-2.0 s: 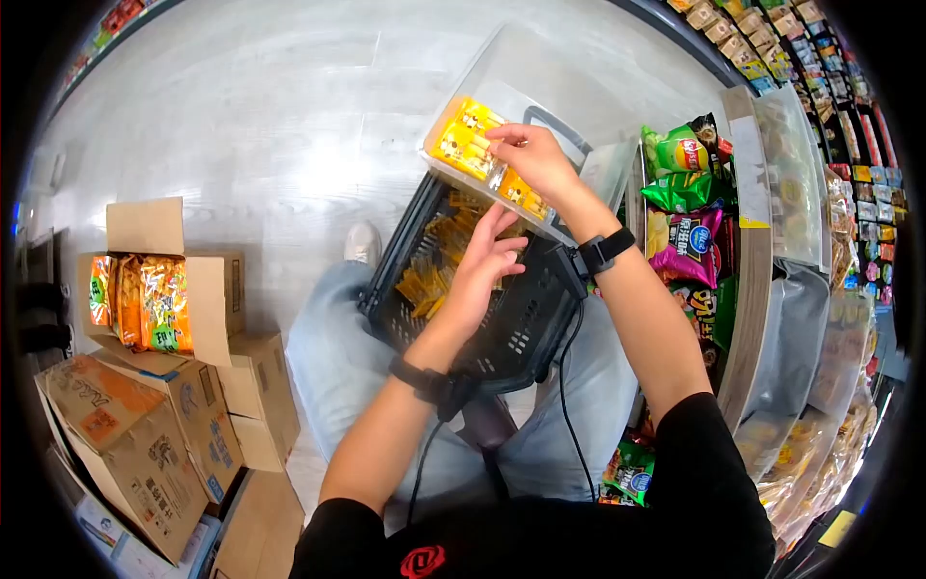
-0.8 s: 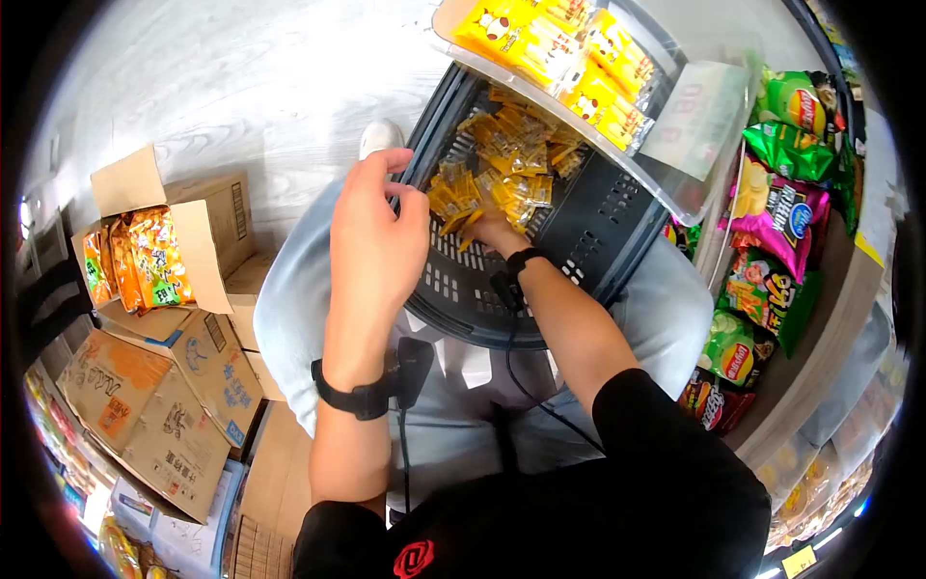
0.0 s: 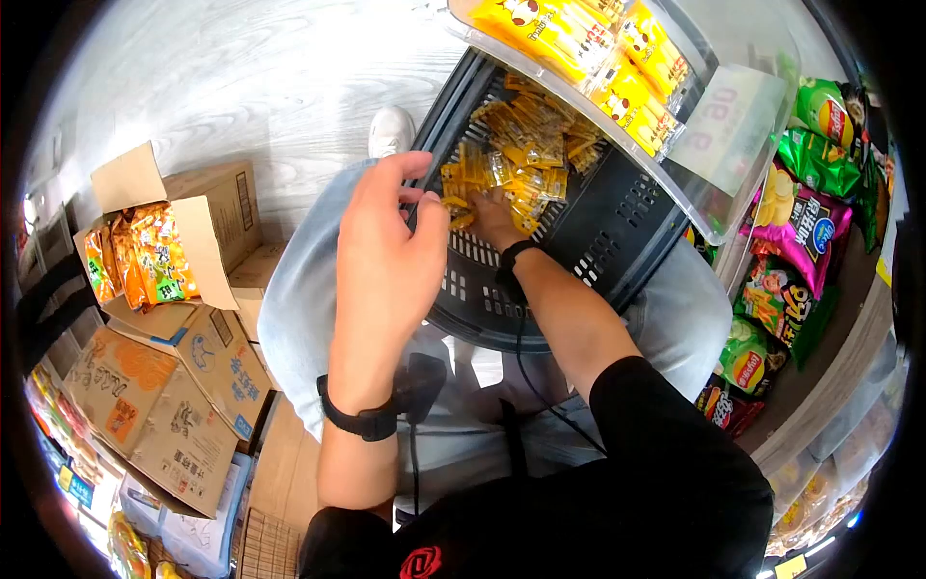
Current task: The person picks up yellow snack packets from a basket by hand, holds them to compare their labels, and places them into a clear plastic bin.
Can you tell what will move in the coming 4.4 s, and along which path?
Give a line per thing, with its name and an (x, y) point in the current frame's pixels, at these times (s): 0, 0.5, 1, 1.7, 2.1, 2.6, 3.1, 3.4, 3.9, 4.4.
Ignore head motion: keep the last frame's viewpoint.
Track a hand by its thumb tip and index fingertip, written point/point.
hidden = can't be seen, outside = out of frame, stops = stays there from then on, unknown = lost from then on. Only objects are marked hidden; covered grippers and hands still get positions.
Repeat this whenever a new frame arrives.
bunch of yellow snack packets: (466, 203) (487, 194) (575, 400) (560, 521) (570, 531) (583, 521) (586, 506) (585, 491) (590, 516) (586, 516)
small stack of yellow snack packets: hidden hidden hidden hidden hidden (580, 534) (650, 527) (696, 467) (677, 509) (696, 497)
left hand: (426, 197)/(421, 167) (443, 199)/(441, 169) (531, 435)/(521, 365) (544, 528)/(567, 495) (555, 539)/(576, 516) (558, 519)/(575, 504) (546, 526)/(566, 501) (556, 521)/(568, 487) (559, 529)/(564, 491) (581, 527)/(583, 499)
right hand: (468, 226)/(468, 195) (493, 218)/(492, 187) (562, 406)/(590, 368) (537, 520)/(568, 542) (566, 524)/(581, 548) (568, 529)/(597, 533) (616, 533)/(636, 527) (663, 472)/(682, 448) (650, 515)/(668, 502) (646, 512)/(664, 493)

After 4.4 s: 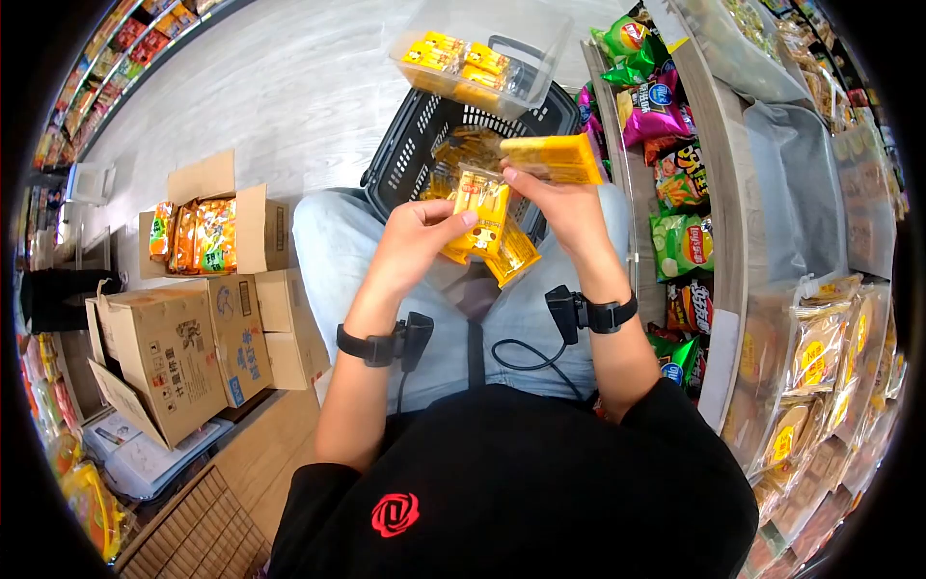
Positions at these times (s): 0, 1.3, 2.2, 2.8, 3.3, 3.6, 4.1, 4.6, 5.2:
bunch of yellow snack packets: (480, 217) (472, 203) (472, 208) (471, 209) (476, 220) (467, 228) (464, 204) (458, 189) (468, 253)
small stack of yellow snack packets: (553, 158) (523, 179) (485, 187) (484, 188) (515, 223) (505, 231) (526, 242) (515, 246) (538, 272)
left hand: (471, 211)/(476, 211) (447, 192)/(467, 192) (448, 196)/(464, 189) (446, 199)/(459, 189) (463, 212)/(475, 212) (464, 218)/(473, 212) (439, 201)/(450, 184) (440, 200)/(403, 133) (452, 239)/(470, 203)
right hand: (509, 170)/(512, 153) (519, 201)/(547, 193) (488, 218)/(515, 166) (494, 219)/(515, 166) (522, 194)/(520, 171) (506, 212)/(506, 165) (533, 220)/(524, 189) (524, 222)/(519, 194) (521, 268)/(512, 241)

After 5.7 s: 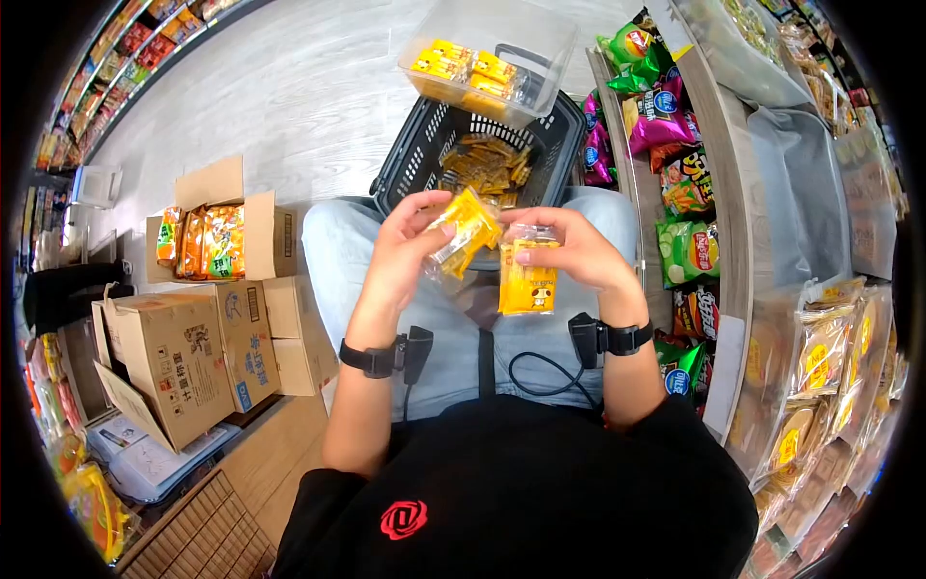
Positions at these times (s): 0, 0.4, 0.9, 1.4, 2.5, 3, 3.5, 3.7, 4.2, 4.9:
bunch of yellow snack packets: (463, 232) (476, 213) (459, 212) (467, 231) (447, 227) (445, 207) (447, 219) (447, 222) (446, 219) (436, 220)
small stack of yellow snack packets: (528, 272) (507, 274) (506, 279) (522, 278) (522, 312) (506, 313) (507, 326) (507, 328) (508, 326) (505, 272)
left hand: (456, 229)/(456, 196) (460, 207)/(462, 193) (465, 226)/(460, 190) (480, 248)/(476, 209) (455, 227)/(452, 192) (445, 212)/(436, 174) (439, 218)/(435, 172) (437, 218)/(433, 171) (443, 220)/(438, 172) (446, 221)/(447, 196)
right hand: (517, 253)/(508, 231) (499, 256)/(491, 234) (495, 270)/(492, 242) (511, 266)/(500, 225) (511, 297)/(491, 257) (501, 298)/(483, 252) (505, 322)/(483, 280) (506, 325)/(481, 285) (503, 325)/(479, 287) (519, 242)/(518, 202)

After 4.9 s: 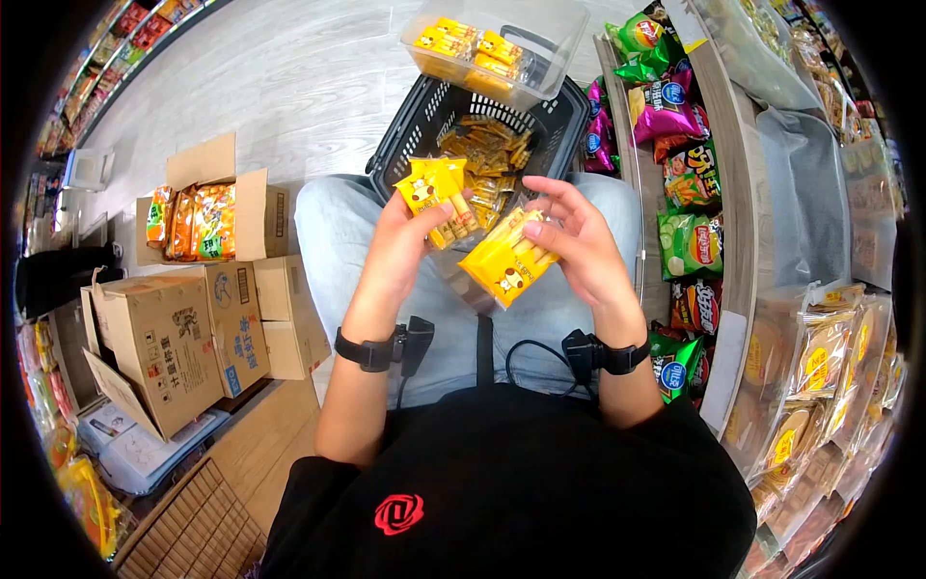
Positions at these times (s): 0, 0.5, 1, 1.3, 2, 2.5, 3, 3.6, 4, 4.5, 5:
bunch of yellow snack packets: (438, 200) (454, 199) (474, 189) (458, 189) (448, 192) (454, 195) (453, 197) (475, 200) (479, 184) stops
small stack of yellow snack packets: (511, 256) (513, 213) (497, 187) (473, 189) hidden hidden hidden hidden hidden (501, 184) (499, 184)
left hand: (448, 201)/(450, 175) (461, 207)/(465, 180) (492, 210)/(475, 170) (454, 200)/(451, 164) (427, 206)/(429, 164) (440, 212)/(439, 168) (438, 207)/(434, 156) (479, 213)/(467, 168) (487, 193)/(473, 156) (454, 176)/(462, 153) (469, 179)/(468, 159)
right hand: (527, 226)/(526, 184) (539, 177)/(534, 156) (541, 176)/(528, 173) (491, 214)/(496, 197) (495, 507)/(482, 516) unknown

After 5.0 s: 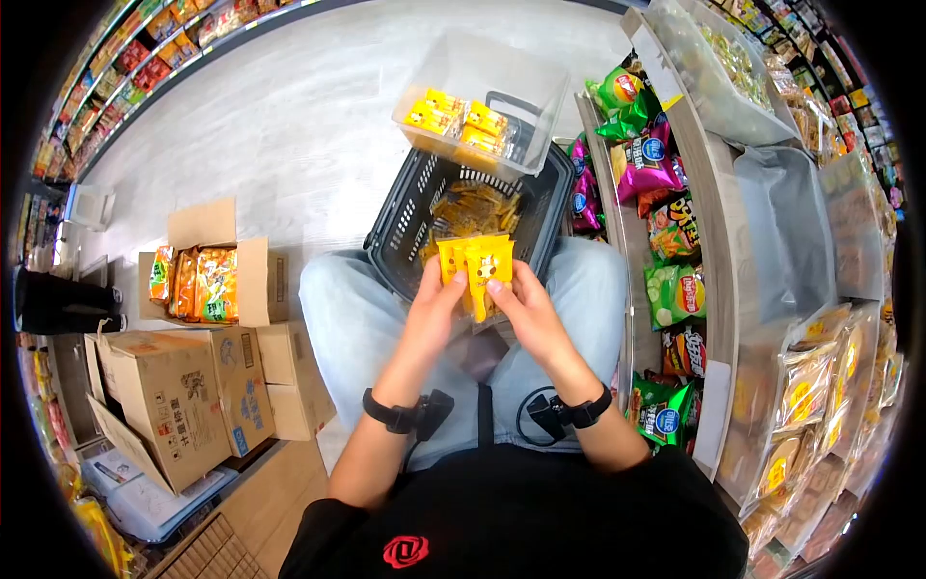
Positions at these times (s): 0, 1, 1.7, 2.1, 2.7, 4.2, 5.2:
bunch of yellow snack packets: (469, 272) (454, 170) (441, 159) (503, 115) (478, 114) stops
small stack of yellow snack packets: (491, 272) (458, 92) (442, 98) stops
left hand: (463, 271)/(461, 248) (445, 153)/(446, 143) (426, 144)/(427, 133) (416, 141)/(424, 137) (414, 146)/(423, 141) (417, 156)/(425, 152) (419, 154)/(427, 151)
right hand: (493, 277)/(489, 258) (451, 79)/(459, 79) (446, 109)/(451, 110) (499, 106)/(498, 96) (481, 113)/(482, 108) (338, 175)/(337, 164) (325, 204)/(317, 179)

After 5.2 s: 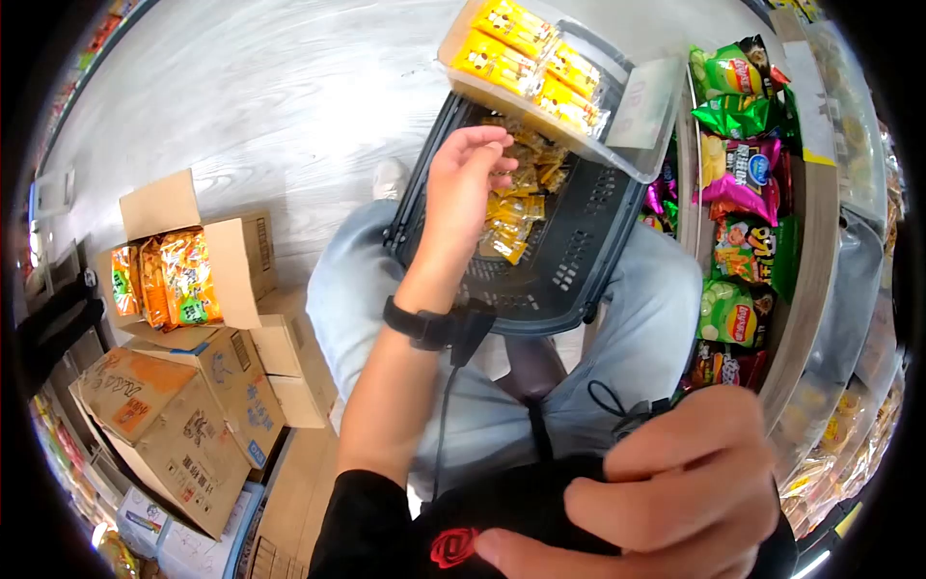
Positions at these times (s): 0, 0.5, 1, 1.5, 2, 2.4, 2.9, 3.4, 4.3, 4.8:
right hand: (486, 578)/outside outside (534, 383)/(501, 354) (525, 305)/(490, 273) (513, 293)/(492, 270) outside outside/(464, 563) (533, 479)/(450, 424) (510, 186)/(519, 186) (491, 162)/(524, 155)

